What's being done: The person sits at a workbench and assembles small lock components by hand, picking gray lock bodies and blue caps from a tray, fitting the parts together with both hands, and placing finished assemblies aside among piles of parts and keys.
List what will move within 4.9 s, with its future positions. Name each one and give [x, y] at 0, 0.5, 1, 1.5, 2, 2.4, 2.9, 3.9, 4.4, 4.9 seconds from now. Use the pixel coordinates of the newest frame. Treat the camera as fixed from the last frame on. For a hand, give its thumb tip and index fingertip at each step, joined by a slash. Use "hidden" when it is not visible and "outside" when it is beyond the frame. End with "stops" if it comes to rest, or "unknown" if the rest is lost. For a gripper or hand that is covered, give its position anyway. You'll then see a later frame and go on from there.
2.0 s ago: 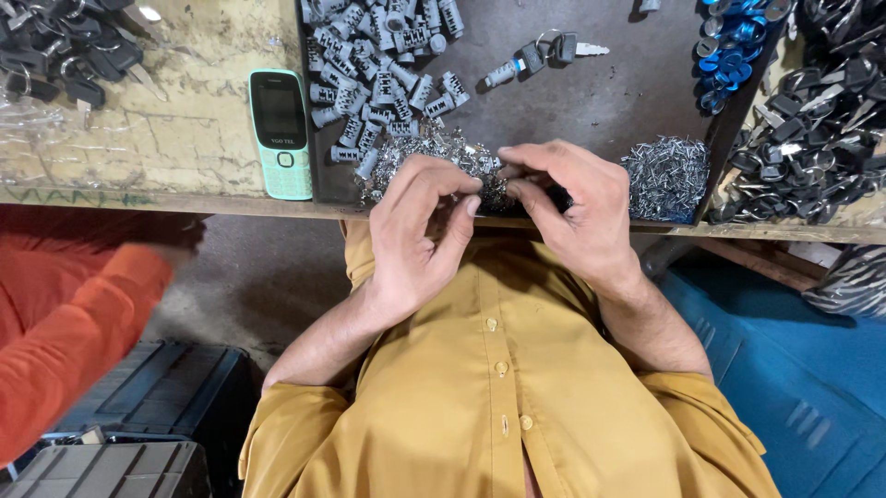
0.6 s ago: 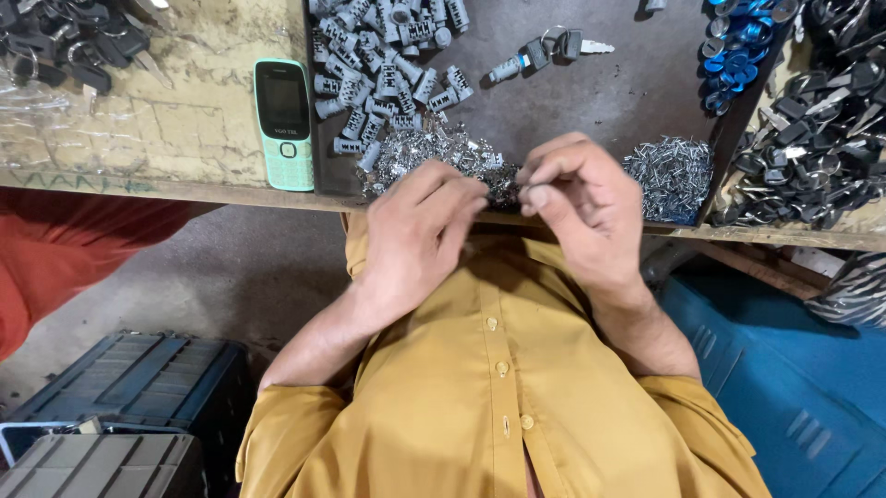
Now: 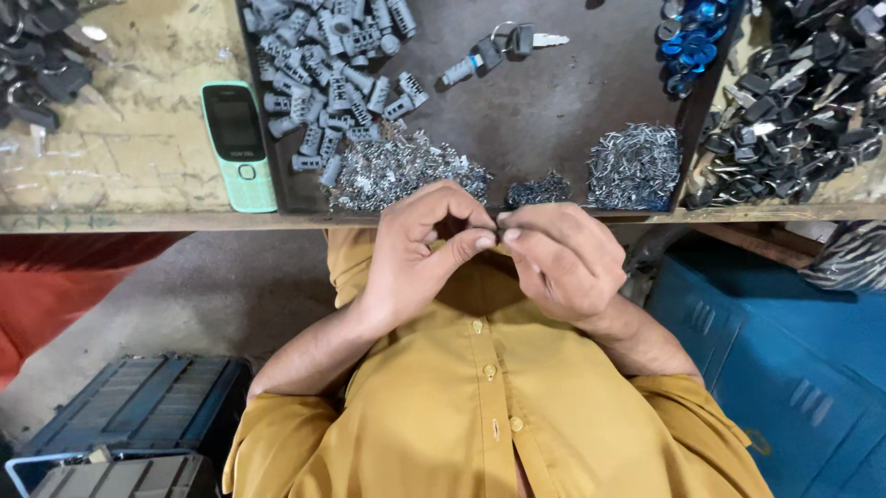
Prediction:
tiny metal lock shutter piece: [498, 232] [511, 213] [522, 211] [533, 209] [531, 222] hidden hidden [539, 221] [523, 233] hidden
left hand: [489, 236]/[480, 230] [502, 218]/[497, 215] [498, 209]/[487, 206] [520, 208]/[517, 210] [521, 221]/[517, 225] [514, 221]/[510, 218] [512, 228]/[507, 225] [520, 219]/[530, 221] [511, 230]/[508, 234] [437, 213]/[436, 219]
right hand: [508, 224]/[517, 227] [512, 215]/[528, 200] [605, 95]/[608, 81] [542, 208]/[544, 199] [539, 217]/[544, 211] [652, 172]/[670, 133] [674, 180]/[683, 170] [542, 225]/[563, 219] [521, 234]/[544, 228] [458, 122]/[448, 91]

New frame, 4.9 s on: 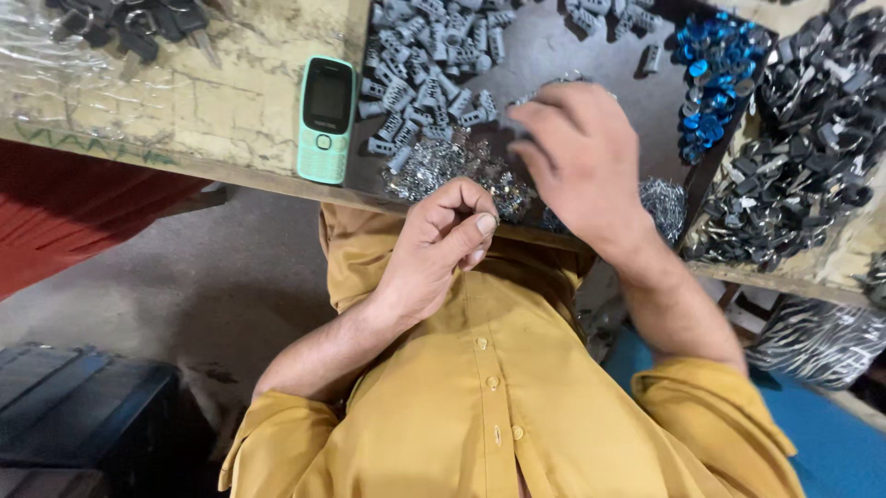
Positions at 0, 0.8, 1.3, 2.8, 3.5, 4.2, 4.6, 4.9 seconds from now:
gray lock cylinder: [512, 127] [535, 219] [546, 215] hidden hidden [551, 220] [556, 220] hidden
left hand: [489, 219]/[485, 224] [515, 214]/[512, 217] [531, 214]/[520, 214] [549, 224]/[552, 213] [531, 208]/[534, 192] [549, 235]/[547, 220] [554, 230]/[553, 219] [553, 214]/[553, 178]
right hand: [518, 147]/[523, 117] [539, 228]/[544, 199] [544, 211]/[556, 194] [537, 230]/[568, 207] [670, 141]/[680, 129] [560, 235]/[577, 207] [564, 236]/[573, 217] [551, 245]/[560, 210]

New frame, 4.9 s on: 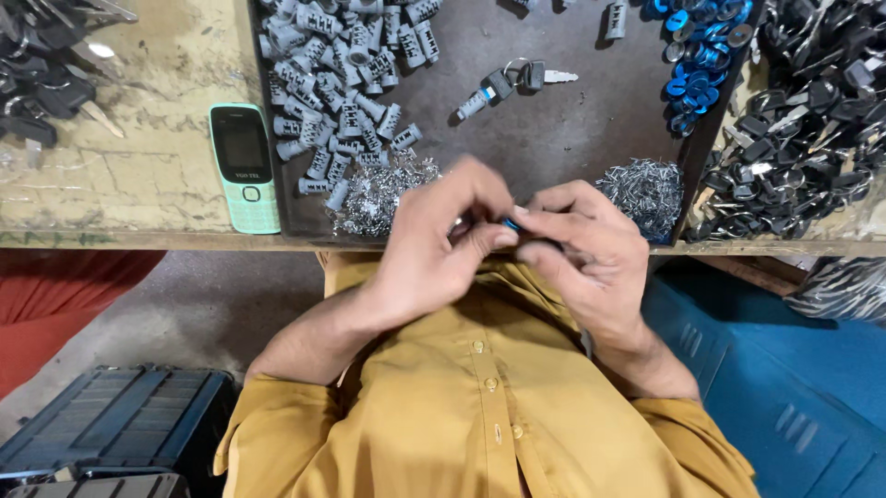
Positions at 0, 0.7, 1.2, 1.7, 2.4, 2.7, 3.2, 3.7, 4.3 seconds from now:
black keys on a ring with a gray lock cylinder: [515, 80] [515, 80] [488, 237] [523, 244] hidden hidden hidden hidden hidden
blue lock cap: [509, 225] [461, 205] [467, 208] hidden hidden hidden hidden hidden hidden
left hand: [515, 228]/[504, 192] [463, 210]/[461, 192] [470, 215]/[471, 194] [496, 247]/[516, 223] [418, 198]/[409, 188] [417, 202]/[406, 191] [419, 203]/[410, 194] [417, 222]/[412, 217] [478, 269]/[467, 257]
right hand: [522, 257]/[526, 220] [542, 104]/[553, 57] [512, 228]/[513, 209] [528, 237]/[547, 189] [484, 188]/[471, 168] [467, 199]/[459, 185] [462, 211]/[457, 205] [484, 214]/[480, 200] [487, 250]/[500, 246]

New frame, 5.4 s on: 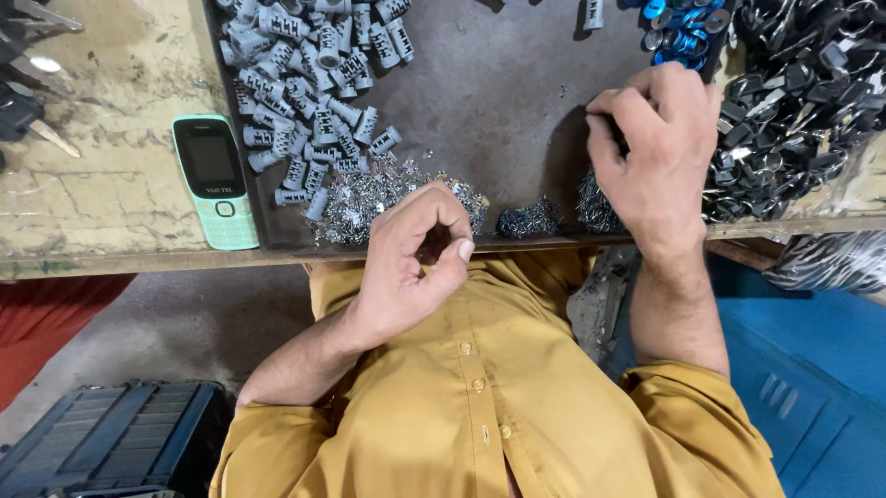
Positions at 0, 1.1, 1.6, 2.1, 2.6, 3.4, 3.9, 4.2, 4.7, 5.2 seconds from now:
tiny metal lock shutter piece: hidden [534, 246] hidden hidden hidden [552, 243] [505, 222] [475, 208] hidden hidden
left hand: [463, 248]/[452, 242] [525, 249]/[513, 247] [512, 237]/[508, 236] [502, 245]/[496, 244] [537, 264]/[525, 259] [539, 237]/[540, 241] [525, 240]/[519, 241] [471, 234]/[464, 233] [436, 211]/[426, 216] [440, 234]/[440, 236]
right hand: [595, 121]/[604, 118] [545, 254]/[547, 242] [618, 206]/[638, 170] [658, 189]/[668, 193] [655, 189]/[663, 190] [547, 244]/[569, 243] [551, 234]/[566, 222] [495, 99]/[502, 48] [452, 81]/[441, 67] [479, 215]/[490, 209]

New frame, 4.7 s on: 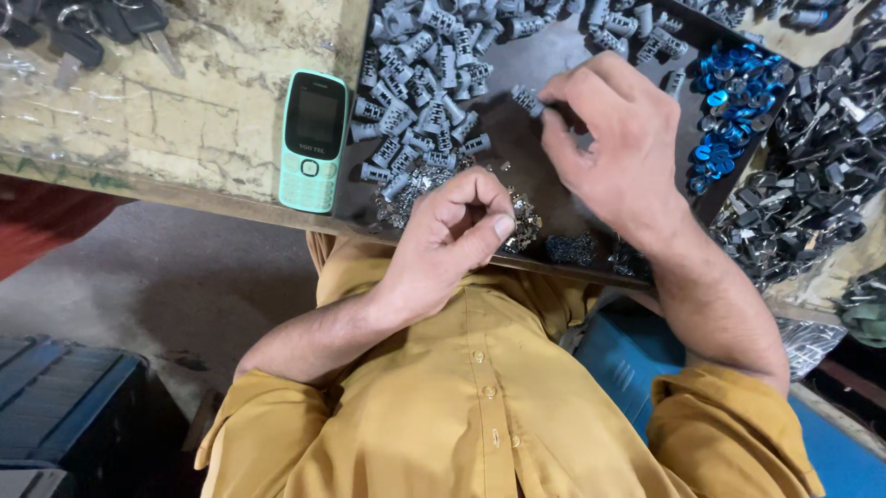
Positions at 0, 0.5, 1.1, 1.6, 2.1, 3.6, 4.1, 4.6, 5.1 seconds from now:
gray lock cylinder: hidden [545, 227] [558, 257] [559, 270] [557, 257] hidden hidden hidden hidden
blue lock cap: hidden hidden hidden hidden hidden [552, 261] [557, 250] [568, 247] [583, 260]
pair of black keys on a ring: hidden hidden hidden hidden hidden hidden hidden [805, 245] [657, 279]
left hand: [507, 223]/[496, 225] [526, 243]/[518, 245] [542, 257]/[530, 259] [547, 269]/[537, 266] [548, 273]/[550, 256] [557, 275]/[561, 249] [563, 260]/[565, 236] [573, 257]/[572, 232] [577, 262]/[588, 247]
right hand: [551, 114]/[552, 100] [543, 236]/[563, 232] [552, 250]/[568, 236] [552, 255]/[578, 253] [564, 257]/[581, 259] [551, 298]/[564, 261] [677, 247]/[714, 222] [790, 246]/[811, 239] [662, 276]/[668, 263]

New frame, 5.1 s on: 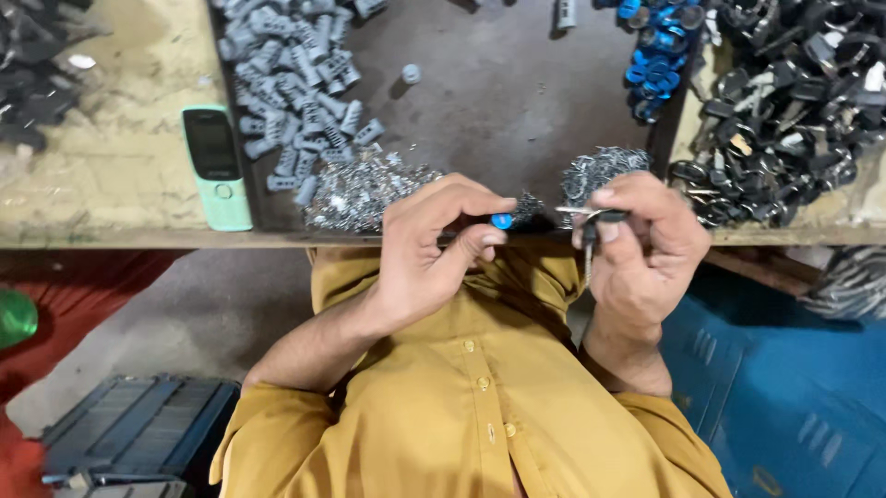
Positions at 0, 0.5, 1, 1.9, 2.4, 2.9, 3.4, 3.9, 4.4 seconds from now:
gray lock cylinder: hidden [470, 217] [459, 219] [441, 222] [487, 249] [514, 189] [543, 125] [575, 55] [504, 42]
blue lock cap: [503, 220] [483, 216] [472, 219] [452, 224] [491, 253] [474, 250] [468, 254] [586, 58] hidden
pair of black keys on a ring: [598, 224] [532, 227] [506, 240] [532, 259] [542, 252] [517, 254] [499, 252] [614, 71] [538, 58]
left hand: [496, 224]/[504, 206] [486, 223]/[488, 200] [472, 242]/[481, 218] [447, 228]/[465, 217] [483, 246]/[497, 242] [458, 244]/[483, 241] [451, 254]/[459, 234] [405, 201]/[387, 170] [383, 193]/[374, 178]
right hand: [604, 219]/[604, 204] [529, 247]/[569, 202] [514, 255]/[526, 233] [495, 247]/[490, 203] [456, 279]/[506, 236] [442, 277]/[490, 232] [477, 260]/[478, 203] [604, 70]/[588, 41] [474, 167]/[459, 142]

